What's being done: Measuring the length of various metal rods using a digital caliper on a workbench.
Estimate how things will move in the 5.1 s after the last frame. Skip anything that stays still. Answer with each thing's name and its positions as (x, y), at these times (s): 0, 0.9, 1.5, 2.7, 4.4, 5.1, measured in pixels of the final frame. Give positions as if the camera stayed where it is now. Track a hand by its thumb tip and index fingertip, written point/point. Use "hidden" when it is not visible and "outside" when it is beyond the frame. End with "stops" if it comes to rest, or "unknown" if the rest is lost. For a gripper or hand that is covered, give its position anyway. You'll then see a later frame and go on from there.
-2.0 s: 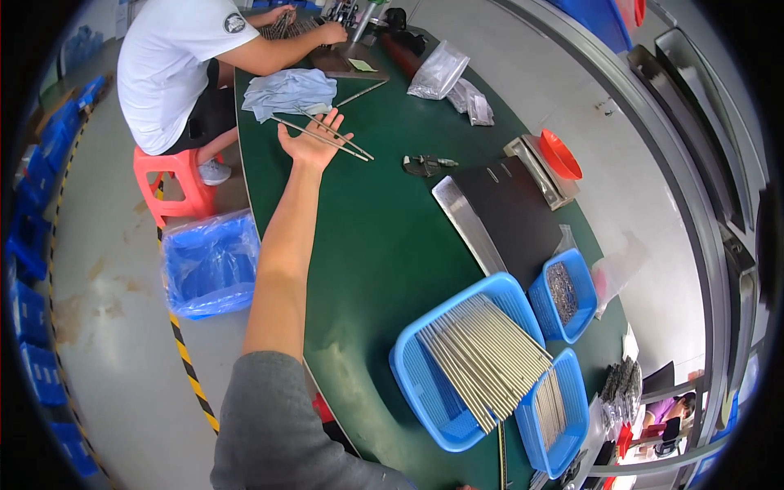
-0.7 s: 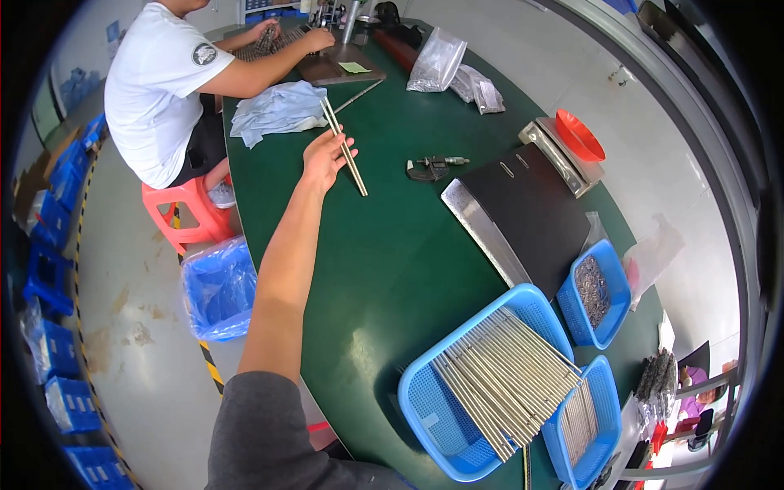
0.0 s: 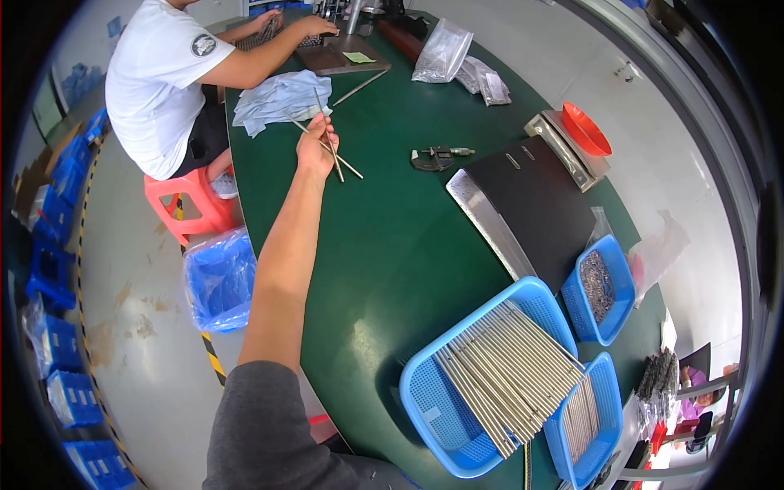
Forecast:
left hand: (319, 122)/(320, 114) (311, 125)/(305, 108) (314, 127)/(307, 120) (324, 127)/(315, 114) (317, 123)/(330, 117) (321, 124)/(328, 125)

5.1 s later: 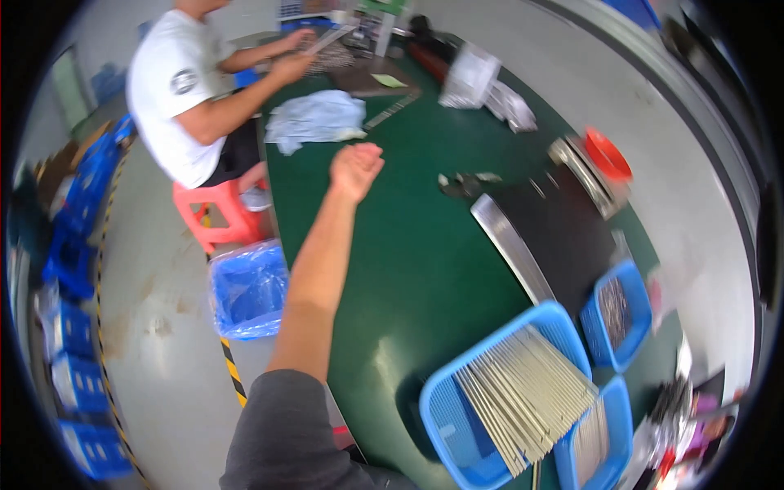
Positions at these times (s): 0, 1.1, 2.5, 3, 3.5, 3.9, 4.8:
digital caliper: hidden (535, 468) outside outside outside outside outside
left hand: (354, 147)/(360, 147) (414, 372)/(423, 372) (490, 404)/(499, 403) (508, 482)/(518, 488) outside stops

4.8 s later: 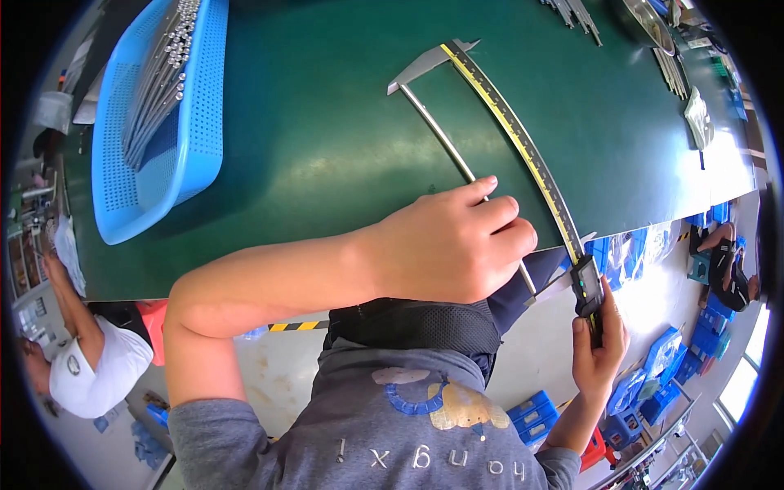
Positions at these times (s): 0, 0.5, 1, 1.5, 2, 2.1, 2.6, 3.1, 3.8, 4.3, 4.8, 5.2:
digital caliper: (545, 184) (531, 182) (521, 184) (512, 193) (511, 189) (508, 181) (527, 183) (535, 184) (509, 196) (543, 155) (496, 87) (484, 78)
thin metal rod: (478, 189) (464, 182) (466, 194) (456, 194) (456, 189) (458, 190) (471, 184) (475, 187) (458, 198) (505, 189) outside outside
left hand: (497, 253)/(501, 242) (466, 233)/(495, 221) (464, 225)/(490, 215) (450, 215)/(494, 211) (450, 215)/(492, 209) (460, 221)/(493, 214) (484, 238)/(501, 232) (488, 236)/(503, 229) (456, 224)/(497, 216) (525, 224)/(531, 209) outside outside
right hand: (580, 320)/(604, 278) (569, 319)/(598, 281) (550, 312)/(577, 298) (540, 310)/(567, 300) (537, 309)/(568, 288) (544, 309)/(572, 291) (562, 315)/(579, 295) (566, 315)/(587, 297) (537, 313)/(563, 303) (591, 274)/(605, 272) (587, 182)/(596, 171) (576, 179)/(584, 166)

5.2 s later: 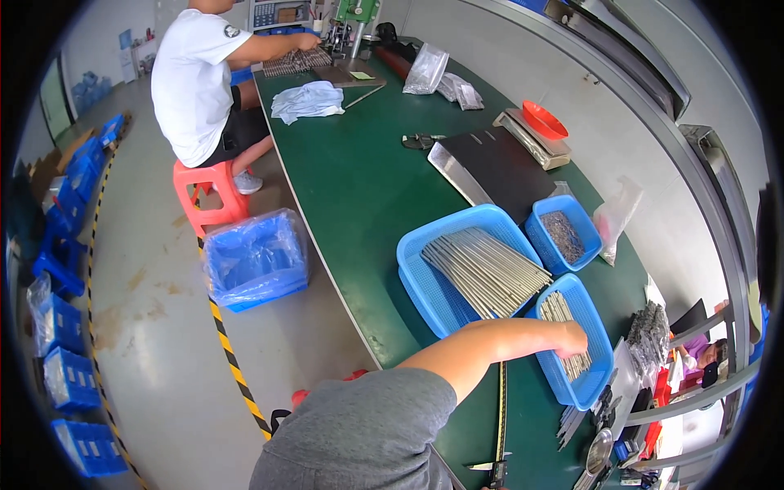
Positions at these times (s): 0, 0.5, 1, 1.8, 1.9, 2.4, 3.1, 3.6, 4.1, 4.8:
left hand: (563, 354)/(565, 353) (562, 355)/(564, 354) (559, 360)/(564, 353) (561, 361)/(565, 353) (556, 356)/(560, 350) (567, 355)/(570, 351) (565, 354)/(564, 351) (579, 377)/(582, 376) (550, 387)/(556, 384) (338, 186)/(340, 182)

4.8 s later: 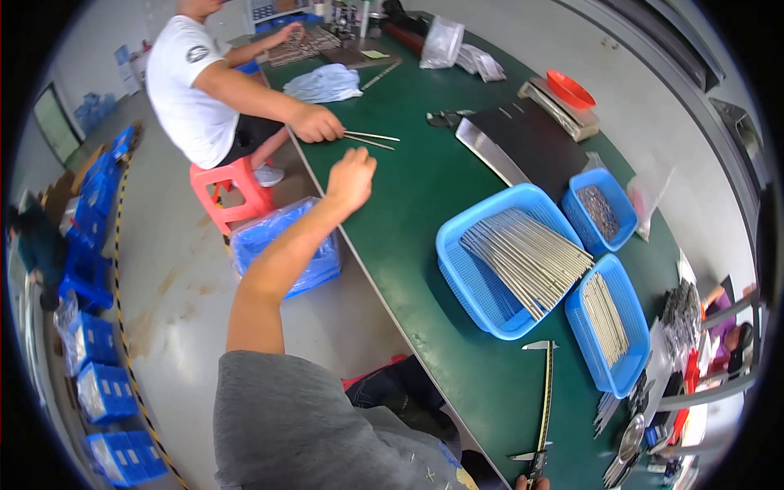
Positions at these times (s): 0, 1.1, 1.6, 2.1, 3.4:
digital caliper: (545, 414) (533, 433) (530, 410) hidden (524, 409)
thin metal rod: hidden (373, 113) (348, 90) (388, 217) (599, 312)
thin metal rod: hidden (367, 105) (344, 95) (386, 229) (611, 321)
left hand: (365, 173)/(367, 169) (355, 112)/(360, 102) (348, 95)/(345, 93) (396, 191)/(398, 197) (582, 302)/(590, 296)
right hand: (522, 476)/(529, 481) outside (512, 478)/(518, 484) unknown

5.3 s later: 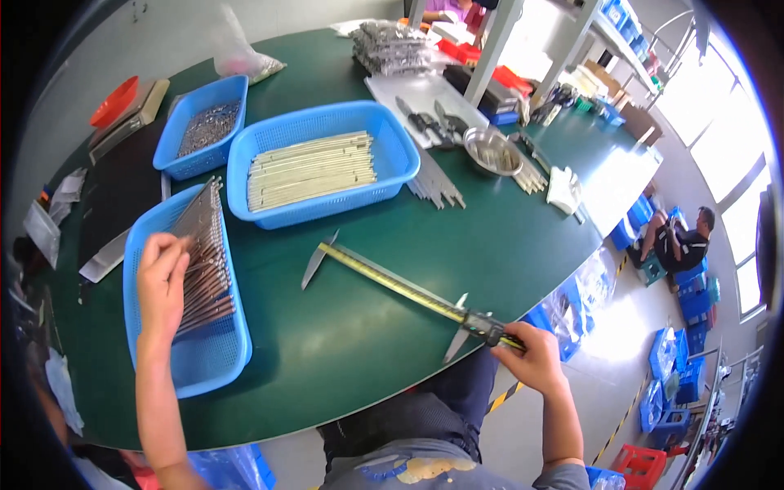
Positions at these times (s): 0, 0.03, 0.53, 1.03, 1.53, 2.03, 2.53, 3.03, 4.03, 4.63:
digital caliper: (419, 295) (425, 297) (525, 276) (498, 283) (491, 272) (502, 271) (489, 305) (483, 305) (479, 309) (453, 312)
thin metal rod: (179, 255) (172, 256) (430, 322) (428, 317) (336, 231) (429, 285) (427, 318) (427, 319) (426, 322) (418, 329)
left hand: (185, 260)/(187, 239) (177, 258)/(179, 235) (429, 337)/(446, 326) (441, 338)/(454, 328) (309, 210)/(319, 192) (407, 284)/(430, 271) (439, 342)/(450, 334) unknown
right hand: (493, 352)/(503, 333) (497, 357)/(507, 339) (562, 364)/(571, 348) (545, 373)/(554, 352) (533, 364)/(536, 348) (539, 368)/(546, 351) (538, 384)/(548, 361) (537, 383)/(545, 358) (533, 387)/(542, 361) (511, 386)/(527, 368)

